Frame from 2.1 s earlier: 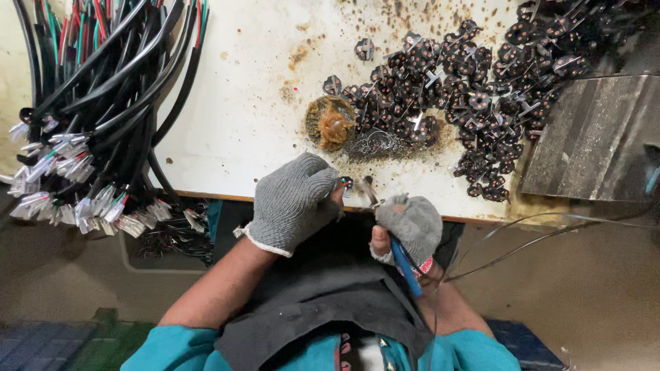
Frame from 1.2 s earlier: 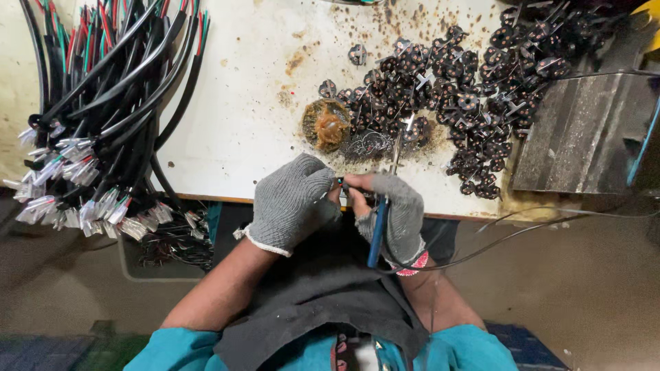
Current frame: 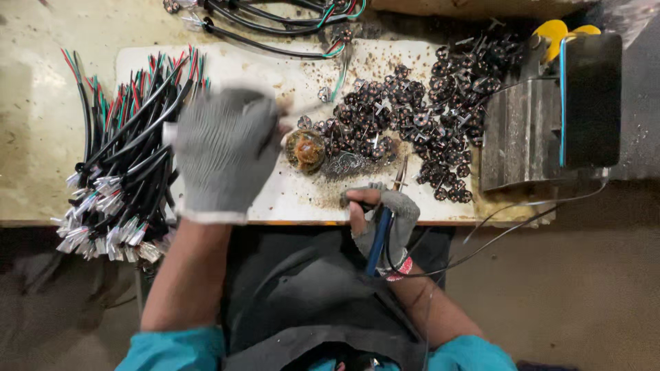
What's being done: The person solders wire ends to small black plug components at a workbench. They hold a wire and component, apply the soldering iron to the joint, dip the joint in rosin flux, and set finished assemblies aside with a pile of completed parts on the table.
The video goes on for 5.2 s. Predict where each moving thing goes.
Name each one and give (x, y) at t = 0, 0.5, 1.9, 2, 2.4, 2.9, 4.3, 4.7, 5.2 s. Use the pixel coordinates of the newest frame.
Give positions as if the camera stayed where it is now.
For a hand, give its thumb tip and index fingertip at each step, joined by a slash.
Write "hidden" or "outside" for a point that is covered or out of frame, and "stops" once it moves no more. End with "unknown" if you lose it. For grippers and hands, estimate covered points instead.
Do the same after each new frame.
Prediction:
blue-handled soldering iron: (388, 210) (412, 151) (383, 223) (372, 226) (389, 207) (365, 209) (387, 246) (395, 246) (381, 240)
black cable with round plug attached: (289, 115) (282, 53) (282, 53) (282, 53) (282, 53) (282, 53) hidden hidden hidden
small round black plug component: hidden (387, 145) (343, 219) (346, 227) (345, 197) (331, 199) stops
black cable with red and green wire ends: hidden hidden hidden hidden hidden hidden (333, 249) (332, 255) (330, 264)
left hand: (306, 141)/(294, 117) (334, 243)/(327, 227) (327, 217)/(314, 210) (310, 209)/(299, 205) (321, 209)/(322, 205) (197, 197)/(176, 200) (336, 257)/(332, 246) (340, 263)/(332, 258) (331, 278)/(323, 265)
right hand: (353, 200)/(371, 194) (388, 148)/(407, 128) (359, 228)/(367, 213) (349, 229)/(356, 211) (354, 195)/(360, 190) (331, 204)/(346, 199) (341, 250)/(347, 245) (352, 251)/(355, 246) (345, 260)/(353, 240)

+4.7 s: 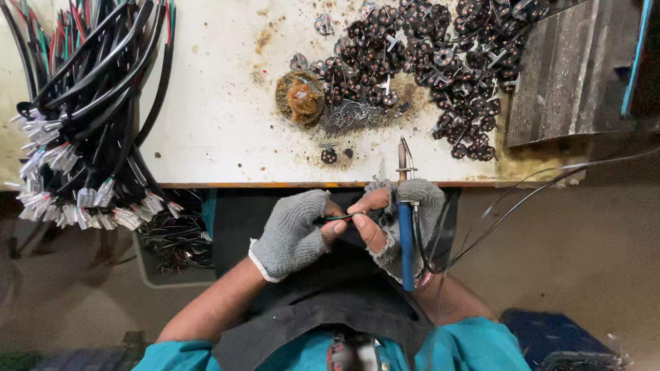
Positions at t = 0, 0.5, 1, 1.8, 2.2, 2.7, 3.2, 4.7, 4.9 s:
blue-handled soldering iron: (404, 209) (388, 203) (405, 230) (399, 203) (392, 172) (374, 176) (376, 175) (372, 226) (371, 226)
black cable with red and green wire ends: (333, 218) (331, 228) (327, 204) (314, 208) (259, 151) (259, 129) (292, 176) (317, 173) (316, 172)
left hand: (342, 227)/(333, 221) (332, 243)/(323, 229) (337, 212)/(347, 209) (335, 209)/(324, 207) (289, 147)/(279, 153) (287, 125)/(275, 128) (311, 173)/(299, 173) (319, 183)/(311, 170) (321, 182)/(309, 172)
right hand: (356, 216)/(359, 210) (347, 224)/(357, 202) (358, 217)/(351, 210) (349, 205)/(354, 205) (350, 164)/(357, 161) (336, 166)/(347, 162) (335, 177)/(345, 159) (352, 213)/(366, 227) (354, 216)/(357, 218)

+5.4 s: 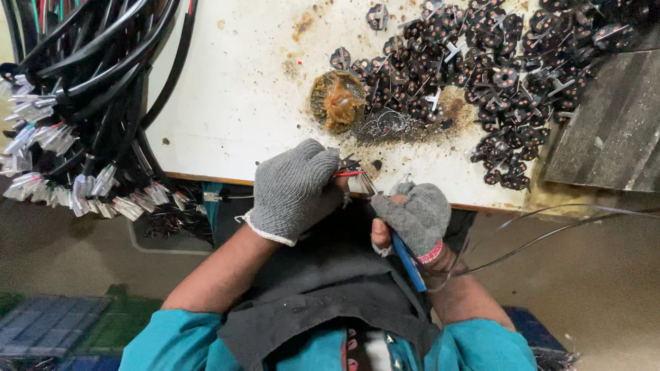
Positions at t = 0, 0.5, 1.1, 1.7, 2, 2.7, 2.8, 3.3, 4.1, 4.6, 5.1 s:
blue-handled soldering iron: (391, 229) (380, 229) (385, 231) (390, 216) (394, 217) (399, 224) (399, 224) (413, 183) (415, 183) (420, 192) (402, 152)
small round black plug component: (351, 166) (351, 166) (351, 166) (351, 166) (351, 166) (351, 166) (351, 166) (351, 167) (352, 170) (338, 157) (268, 88)
black cable with red and green wire ends: (337, 174) (339, 176) (339, 177) (337, 175) (338, 175) (339, 174) (339, 174) (338, 174) (341, 179) (336, 183) (266, 126)
left hand: (343, 181)/(329, 175) (342, 186)/(333, 172) (342, 182)/(334, 173) (338, 181)/(336, 171) (337, 183)/(333, 172) (346, 176)/(334, 171) (346, 176)/(334, 170) (344, 179)/(336, 171) (351, 189)/(339, 170) (351, 197)/(345, 182) (284, 117)/(281, 122)
right hand: (377, 216)/(374, 203) (367, 212)/(363, 213) (367, 216)/(366, 218) (366, 202)/(370, 187) (373, 206)/(376, 195) (386, 213)/(387, 202) (386, 212)/(389, 200) (376, 187)/(391, 166) (367, 180)/(384, 172) (366, 190)/(370, 184) (370, 139)/(399, 120)

